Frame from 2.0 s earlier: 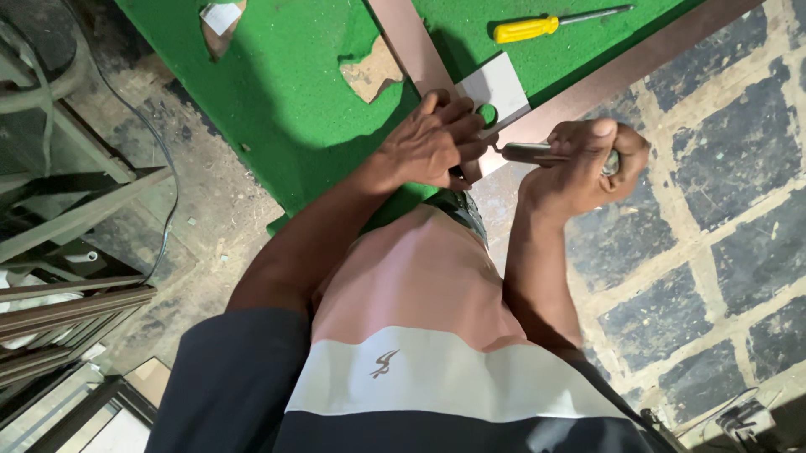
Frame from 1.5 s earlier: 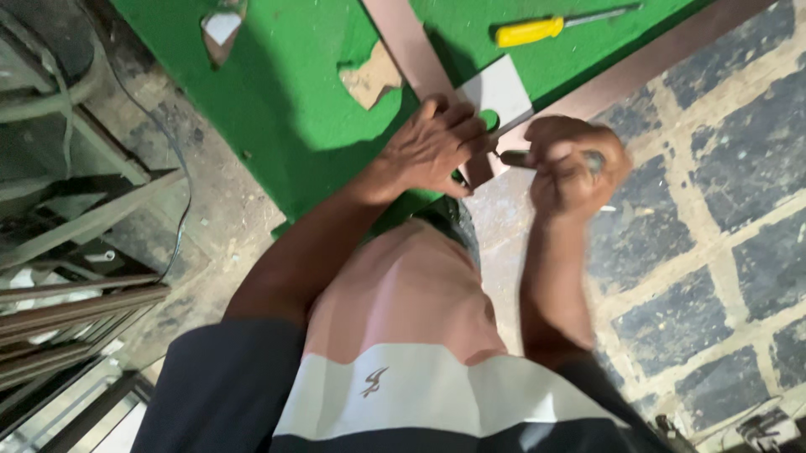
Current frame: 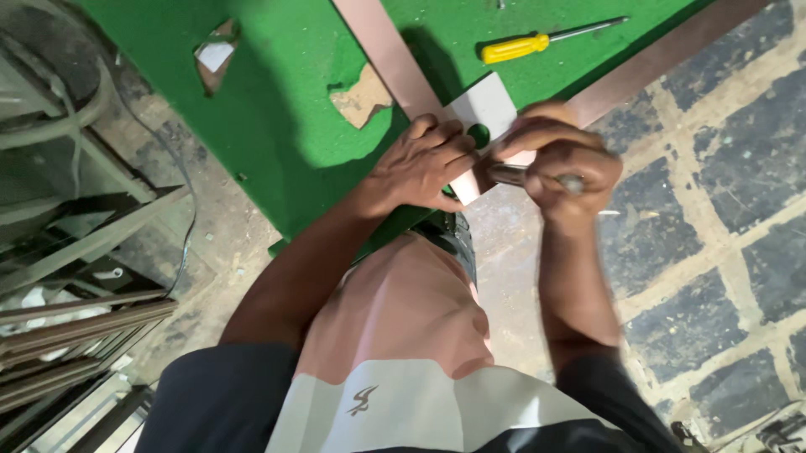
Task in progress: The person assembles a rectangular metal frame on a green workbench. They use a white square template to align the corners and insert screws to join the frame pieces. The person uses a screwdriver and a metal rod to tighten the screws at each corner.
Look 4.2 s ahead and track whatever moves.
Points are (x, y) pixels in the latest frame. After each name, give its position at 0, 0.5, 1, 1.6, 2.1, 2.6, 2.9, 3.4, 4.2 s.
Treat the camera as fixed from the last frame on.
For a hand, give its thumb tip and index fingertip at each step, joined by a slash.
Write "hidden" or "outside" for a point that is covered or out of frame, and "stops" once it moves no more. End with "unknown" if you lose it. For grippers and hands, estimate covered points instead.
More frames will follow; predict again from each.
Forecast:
steel rod screwdriver: (529, 177) (524, 184) (629, 200) (736, 21) (572, 78) (506, 92) (490, 98) (486, 141) (461, 129)
rectangular copper-coloured metal frame: (592, 101) (586, 111) (631, 90) outside outside outside outside outside outside
left hand: (460, 204)/(471, 156) (459, 201)/(472, 152) (465, 204)/(452, 149) (466, 192)/(466, 191) (482, 182)/(475, 192) (466, 177)/(457, 170) (463, 181)/(451, 172) (464, 176)/(447, 169) (444, 158)/(453, 155)
right hand: (532, 185)/(528, 184) (539, 164)/(538, 179) (718, 183)/(692, 197) outside (612, 31)/(621, 34) (526, 32)/(526, 39) (480, 49)/(480, 53) (507, 148)/(500, 144) (447, 163)/(447, 147)

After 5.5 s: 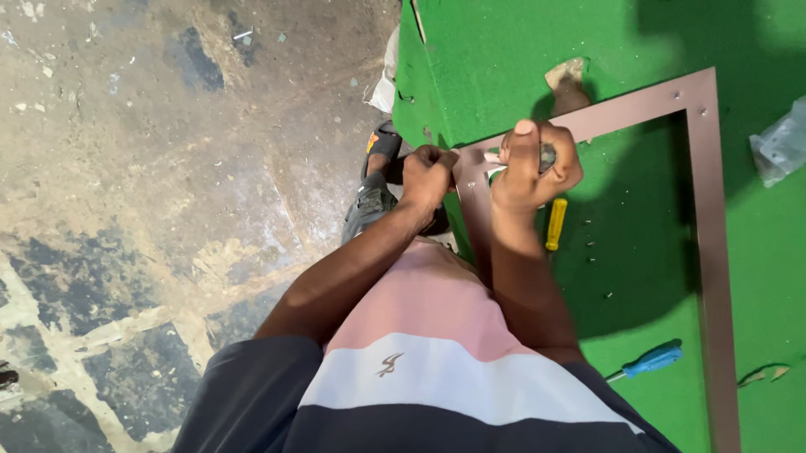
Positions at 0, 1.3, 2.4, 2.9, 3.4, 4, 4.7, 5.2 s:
steel rod screwdriver: (521, 156) (512, 167) (518, 200) (533, 169) (528, 204) (551, 206) (523, 208) (509, 202)
rectangular copper-coloured metal frame: (611, 289) (608, 268) (608, 268) (608, 268) (608, 268) (608, 268) (601, 297) (607, 284)
left hand: (455, 149)/(453, 159) (539, 210)/(530, 183) (519, 181)/(522, 175) (527, 183)/(526, 180) (523, 196)/(517, 196) (470, 184)/(460, 143) (466, 189)/(444, 147) (466, 190)/(446, 148)
right hand: (524, 127)/(522, 139) (529, 170)/(502, 169) (501, 197)/(508, 196) (527, 137)/(519, 142) (501, 173)/(512, 176) (586, 224)/(572, 225) (575, 215)/(560, 223) (512, 229)/(493, 223)

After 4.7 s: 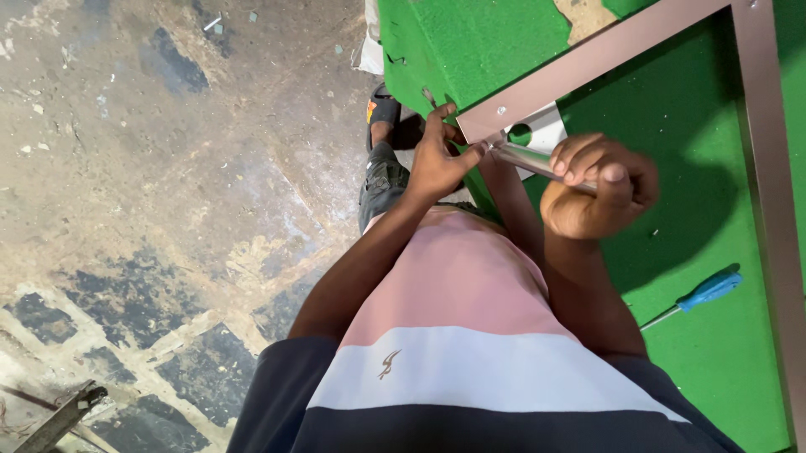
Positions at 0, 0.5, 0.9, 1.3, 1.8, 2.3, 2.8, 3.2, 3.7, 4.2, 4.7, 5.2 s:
steel rod screwdriver: (552, 167) (537, 168) (516, 182) (515, 179) (510, 175) (534, 138) (514, 214) (628, 207) (626, 173) (516, 105) (540, 106) (599, 133)
rectangular copper-coloured metal frame: (649, 239) (658, 230) (712, 184) (712, 184) (712, 184) (712, 184) (712, 184) (657, 233) (650, 241) (647, 243) (644, 244) (649, 251)
left hand: (481, 148)/(449, 106) (482, 150)/(452, 107) (542, 209)/(548, 171) (494, 190)/(512, 180) (511, 168)/(512, 151) (515, 157)/(522, 144) (497, 204)/(516, 190) (471, 109)/(454, 121) (467, 101)/(459, 113) (439, 83)/(459, 104) (442, 81)/(472, 106) (478, 94)/(466, 107)
right hand: (615, 166)/(597, 176) (546, 201)/(522, 194) (510, 194)/(490, 187) (509, 162)/(503, 160) (496, 194)/(498, 188) (518, 122)/(517, 128) (514, 226)/(523, 211) (609, 221)/(602, 201) (631, 155)/(644, 149) (493, 86)/(503, 93) (497, 79)/(510, 75) (603, 100)/(614, 105)

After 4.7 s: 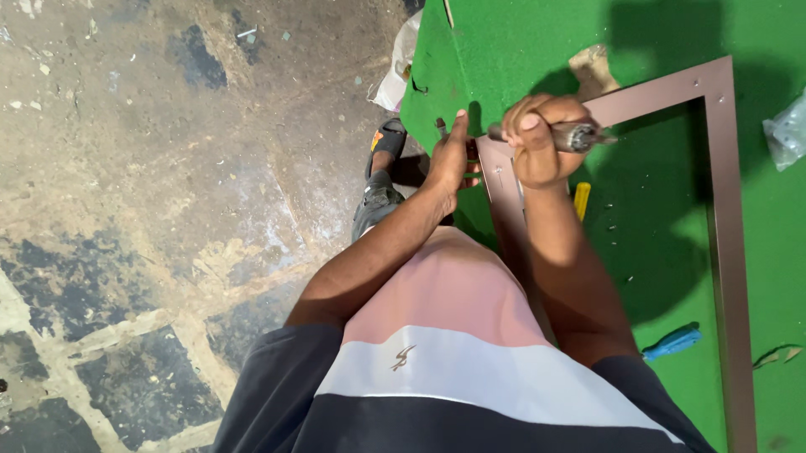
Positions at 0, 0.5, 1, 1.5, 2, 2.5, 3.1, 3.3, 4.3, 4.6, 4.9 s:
steel rod screwdriver: (552, 135) (593, 175) (640, 280) (630, 273) (638, 286) stops
rectangular copper-coloured metal frame: (623, 277) (626, 283) (635, 293) (638, 311) (625, 287) (615, 301) (604, 361) (624, 366) (617, 359) stops
white square template with hole: (538, 171) (538, 171) (538, 171) (538, 171) (527, 178) (534, 192) (529, 163) (558, 219) outside stops
left hand: (461, 111)/(480, 141) (490, 129)/(476, 140) (503, 149)/(466, 132) (473, 130)/(458, 140) (452, 136)/(446, 144) (441, 137)/(434, 142) (435, 108)/(430, 111) (427, 91)/(424, 102) (545, 229)/(540, 211) (545, 227)/(535, 212) (541, 228)/(530, 217)
right hand: (515, 111)/(526, 110) (597, 150)/(606, 156) (627, 257)/(623, 276) (610, 258)/(628, 255) (482, 201)/(514, 189) (520, 191)/(544, 196) (543, 173)/(560, 170) (571, 237)/(596, 234) (548, 323)/(565, 313) (565, 248)/(611, 238) (583, 218)/(598, 200)

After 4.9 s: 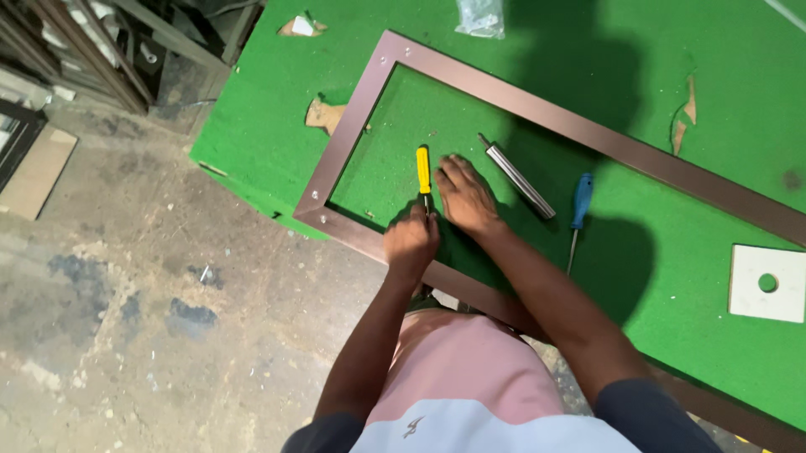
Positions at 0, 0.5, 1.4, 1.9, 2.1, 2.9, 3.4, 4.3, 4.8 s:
steel rod screwdriver: (519, 179) (519, 179) (519, 179) (517, 175) (523, 179) (528, 201) (692, 280) outside (799, 319)
yellow-handled screwdriver: (426, 190) (426, 190) (426, 190) (428, 188) (429, 187) (424, 176) (581, 240) (686, 278) (683, 275)
bunch of small screws: (450, 172) (488, 216) (477, 212) hidden hidden hidden hidden (705, 330) (705, 330)
left hand: (434, 216)/(422, 216) (435, 215)/(425, 218) (434, 213)/(424, 215) (433, 213)/(422, 215) (433, 213)/(420, 214) (439, 187)/(431, 185) (555, 246)/(551, 237) (640, 282)/(635, 276) (649, 282)/(639, 273)
right hand: (438, 184)/(434, 165) (486, 233)/(488, 228) (481, 231)/(468, 225) (537, 214)/(535, 205) (544, 207)/(541, 209) (531, 229)/(530, 222) (655, 304)/(660, 299) (760, 348)/(789, 348) (789, 322)/outside

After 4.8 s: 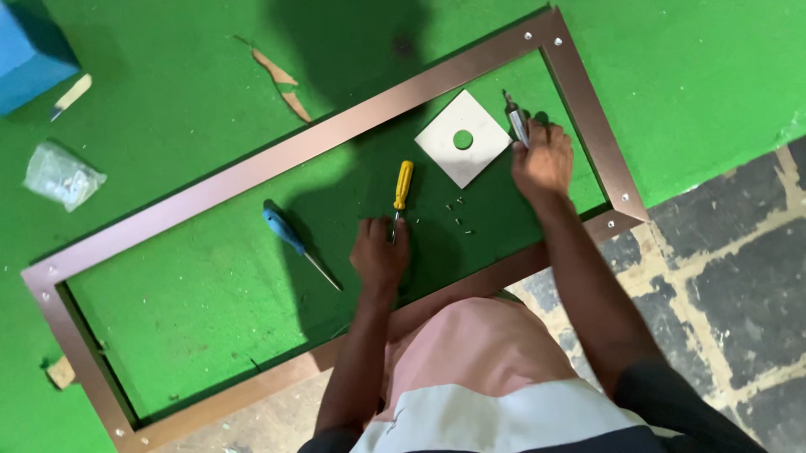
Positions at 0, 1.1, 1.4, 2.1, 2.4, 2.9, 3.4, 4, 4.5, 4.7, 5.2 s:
steel rod screwdriver: (520, 128) (652, 107) stops
rectangular copper-coloured metal frame: (334, 239) (347, 242) (338, 243) (326, 243) (377, 196) (384, 210) (428, 214) (435, 210) (436, 216) (438, 213) (438, 208)
white square template with hole: (462, 138) (525, 83) (529, 82) (528, 79) (518, 85) stops
left hand: (402, 219)/(392, 218) (509, 114)/(513, 86) (514, 112)/(517, 92) (528, 80)/(527, 19) (531, 77)/outside (526, 78)/(559, 21) (521, 81)/(542, 35) (511, 76)/(541, 22) (524, 73)/(552, 21) stops
right hand: (518, 136)/(533, 103) (592, 127)/(616, 94) (572, 136)/(594, 97) (560, 136)/(596, 106) (567, 143)/(596, 118) (568, 156)/(598, 127) (577, 223)/(654, 218) (571, 243)/(644, 239) (575, 240)/(629, 222) (576, 238)/(634, 223) (576, 231)/(640, 216)

